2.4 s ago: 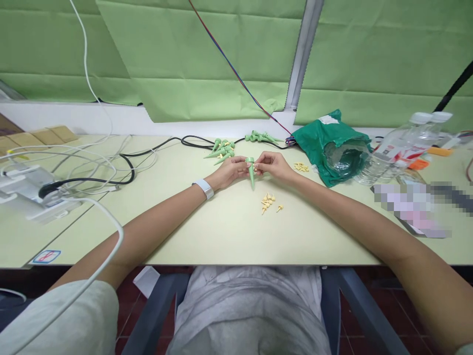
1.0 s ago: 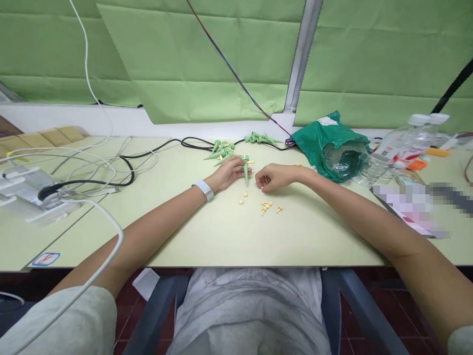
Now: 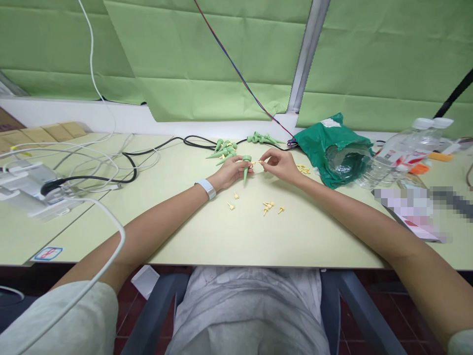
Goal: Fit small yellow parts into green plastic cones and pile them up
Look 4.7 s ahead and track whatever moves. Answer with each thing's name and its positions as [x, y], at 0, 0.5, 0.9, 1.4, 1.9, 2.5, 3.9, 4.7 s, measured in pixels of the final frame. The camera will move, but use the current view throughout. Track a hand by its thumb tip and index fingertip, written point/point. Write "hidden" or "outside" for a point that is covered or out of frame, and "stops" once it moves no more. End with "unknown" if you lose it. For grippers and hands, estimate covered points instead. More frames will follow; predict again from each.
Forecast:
small yellow cap: [262, 163] [256, 168] stops
right hand: [260, 164]/[262, 163] [256, 167]/[258, 167] [256, 168]/[256, 164] [258, 163]/[263, 174] stops

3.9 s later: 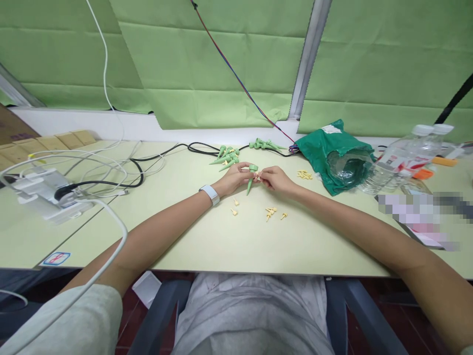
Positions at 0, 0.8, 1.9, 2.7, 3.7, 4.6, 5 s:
green plastic cone: [251, 177] [251, 177] [254, 176] [254, 174] [257, 175] [215, 151] [214, 152]
small yellow cap: [257, 176] [257, 175] [261, 172] [260, 173] [262, 173] [218, 151] [217, 151]
left hand: [260, 177]/[256, 170] [259, 175]/[255, 170] [260, 176]/[258, 169] [260, 177]/[261, 164] [260, 177]/[261, 166] [215, 151]/[213, 152] [210, 154]/[210, 155]
right hand: [259, 174]/[262, 182] [257, 173]/[262, 181] [263, 174]/[263, 178] [260, 172]/[263, 178] [258, 173]/[265, 173] [261, 173]/[261, 172] [266, 168]/[264, 168]

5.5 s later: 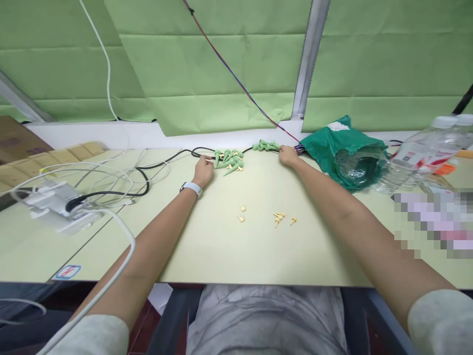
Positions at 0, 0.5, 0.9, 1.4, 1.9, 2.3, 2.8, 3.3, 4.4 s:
green plastic cone: [275, 148] [278, 148] [257, 162] [243, 165] [237, 169] [239, 171] [238, 172] [245, 172] [260, 182]
small yellow pin: hidden hidden hidden hidden hidden hidden hidden [278, 170] [266, 178]
left hand: [212, 168]/[212, 160] [213, 164]/[214, 160] [240, 161]/[241, 164] [235, 161]/[233, 161] [236, 166]/[234, 164] [236, 169]/[237, 163] [238, 168]/[239, 162] [243, 167]/[243, 160] [260, 178]/[261, 171]
right hand: [281, 152]/[279, 152] [290, 153]/[283, 150] [270, 171]/[263, 167] [276, 177]/[268, 172] [303, 169]/[303, 169] [305, 170]/[307, 165] [306, 168]/[301, 165] [277, 171]/[278, 170] [268, 179]/[266, 179]

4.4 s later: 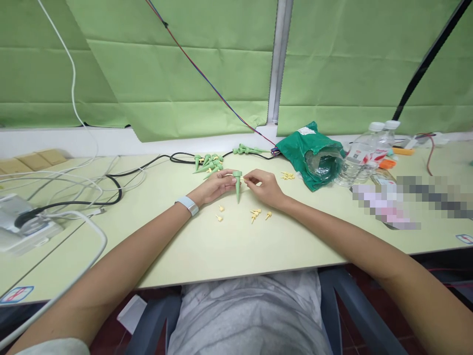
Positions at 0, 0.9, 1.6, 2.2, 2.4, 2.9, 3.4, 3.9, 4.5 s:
green plastic cone: [238, 184] [240, 187] [241, 181] [242, 182] [243, 181] [242, 183] [243, 185] [222, 174] [221, 180]
small yellow cap: [222, 208] [222, 208] [222, 208] [222, 208] [222, 208] [222, 208] [222, 208] [222, 208] [246, 191]
small yellow pin: [243, 180] [245, 182] [246, 177] [246, 178] [246, 177] [247, 178] [246, 180] [227, 169] [227, 177]
left hand: [237, 180]/[239, 174] [240, 183]/[236, 178] [242, 178]/[238, 172] [241, 179]/[238, 174] [242, 179]/[240, 174] [242, 181]/[237, 177] [242, 182]/[239, 177] [226, 170]/[220, 168] [225, 175]/[221, 169]
right hand: [244, 181]/[243, 181] [244, 185]/[247, 186] [244, 177]/[249, 176] [244, 178]/[247, 179] [244, 176]/[248, 177] [243, 178]/[249, 180] [243, 180]/[249, 181] [233, 206]/[229, 205] [249, 191]/[244, 193]

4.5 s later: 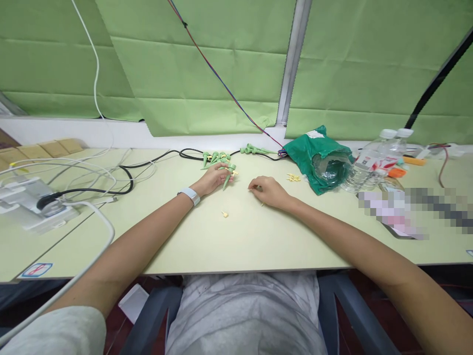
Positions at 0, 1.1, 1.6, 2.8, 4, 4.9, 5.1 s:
green plastic cone: [228, 177] [240, 183] [243, 184] stops
small yellow cap: [252, 189] [254, 180] [251, 180] [249, 181] [250, 178] stops
small yellow pin: [234, 175] [246, 180] [247, 180] hidden hidden hidden hidden
left hand: [232, 173]/[228, 166] [244, 180]/[246, 177] [246, 182]/[246, 180] [245, 181]/[248, 177] [245, 181]/[249, 178] [252, 181]/[252, 172] [251, 181]/[253, 175]
right hand: [255, 190]/[249, 192] [260, 181]/[256, 181] [255, 180]/[252, 179] [254, 177]/[253, 188] [253, 180]/[254, 181] [253, 174]/[256, 185] [252, 180]/[257, 185]

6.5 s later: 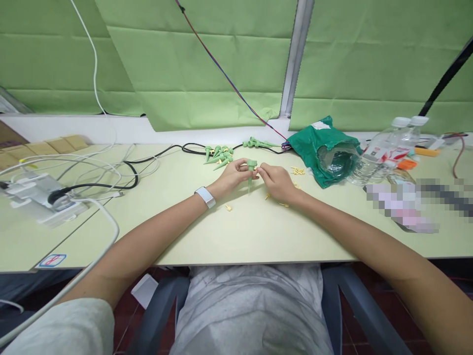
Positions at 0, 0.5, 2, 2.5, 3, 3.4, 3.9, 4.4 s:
green plastic cone: [251, 174] [252, 173] [250, 176] [250, 178] [240, 156] [209, 150] stops
small yellow cap: [256, 170] [258, 169] [255, 174] [256, 176] [245, 160] hidden hidden hidden
left hand: [258, 174]/[254, 168] [261, 174]/[257, 166] [258, 176]/[255, 174] [258, 180]/[257, 177] [243, 161]/[238, 159] [213, 153]/[210, 152] stops
right hand: [255, 168]/[262, 179] [259, 169]/[265, 178] [255, 171]/[261, 182] [257, 176]/[261, 183] [260, 171]/[263, 178] [267, 166]/[266, 169] [260, 151]/[260, 148] [259, 152]/[257, 147]

